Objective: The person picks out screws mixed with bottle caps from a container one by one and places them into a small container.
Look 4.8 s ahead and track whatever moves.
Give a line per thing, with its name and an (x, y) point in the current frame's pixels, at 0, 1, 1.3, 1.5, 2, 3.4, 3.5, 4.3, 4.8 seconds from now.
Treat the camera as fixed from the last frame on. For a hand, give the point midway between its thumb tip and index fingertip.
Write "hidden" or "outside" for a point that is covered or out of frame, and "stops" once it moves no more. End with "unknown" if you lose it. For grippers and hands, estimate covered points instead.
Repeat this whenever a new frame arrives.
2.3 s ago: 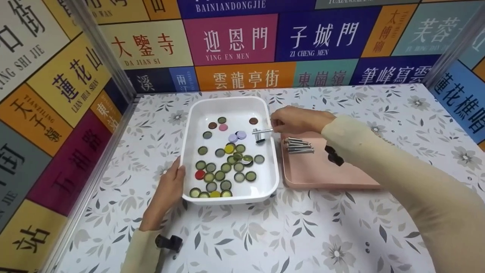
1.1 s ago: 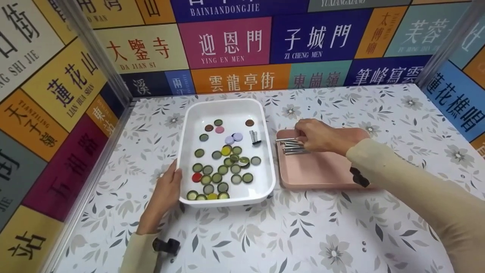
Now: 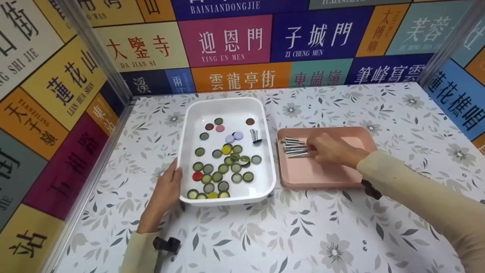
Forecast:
right hand: (318, 151) (315, 152) (312, 147) (309, 142) (286, 134) (252, 118) (252, 117) (246, 110) (247, 109)

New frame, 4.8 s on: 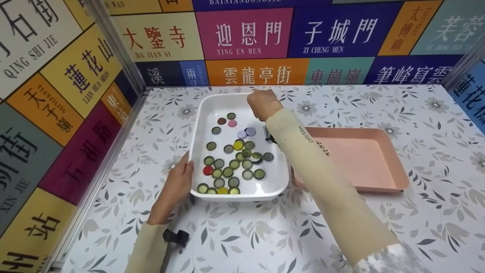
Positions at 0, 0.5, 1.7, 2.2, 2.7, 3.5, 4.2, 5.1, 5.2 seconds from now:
long silver screw: hidden hidden hidden hidden hidden (254, 131) (264, 129) (280, 132) (284, 130)
right hand: (262, 106) (261, 109) (260, 120) (260, 121) (259, 119) (260, 121) (271, 121) (290, 124) (294, 124)

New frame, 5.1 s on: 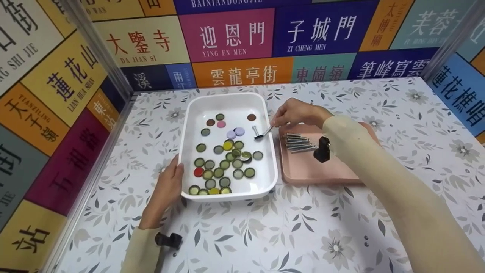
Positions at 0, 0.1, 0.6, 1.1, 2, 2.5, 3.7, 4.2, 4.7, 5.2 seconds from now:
long silver screw: (268, 130) (272, 128) (287, 130) (300, 140) (303, 150) (304, 154) (301, 154) hidden hidden hidden
right hand: (277, 122) (281, 121) (296, 124) (308, 133) (315, 146) (314, 152) (298, 142) (284, 130) (274, 119) (265, 114)

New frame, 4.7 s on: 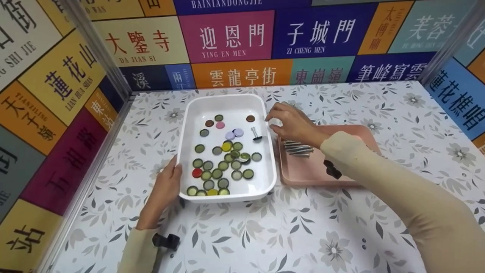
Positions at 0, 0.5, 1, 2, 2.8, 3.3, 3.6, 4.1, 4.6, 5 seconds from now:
long silver screw: (255, 133) (255, 133) (255, 133) (255, 133) hidden hidden hidden hidden hidden (239, 129)
right hand: (273, 120) (264, 116) (258, 116) (251, 115) (253, 123) (254, 124) (255, 125) (256, 125) (258, 125) (253, 124)

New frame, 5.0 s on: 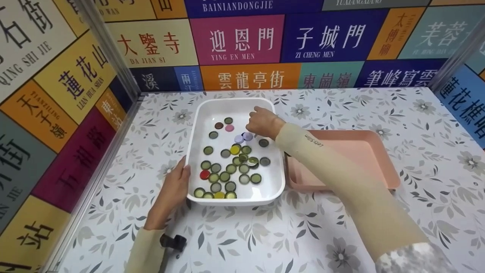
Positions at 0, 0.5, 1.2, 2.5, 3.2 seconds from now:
long silver screw: (247, 132) (251, 133) (265, 131) (301, 145) (302, 157)
right hand: (261, 127) (261, 124) (274, 126) (306, 139) (309, 156)

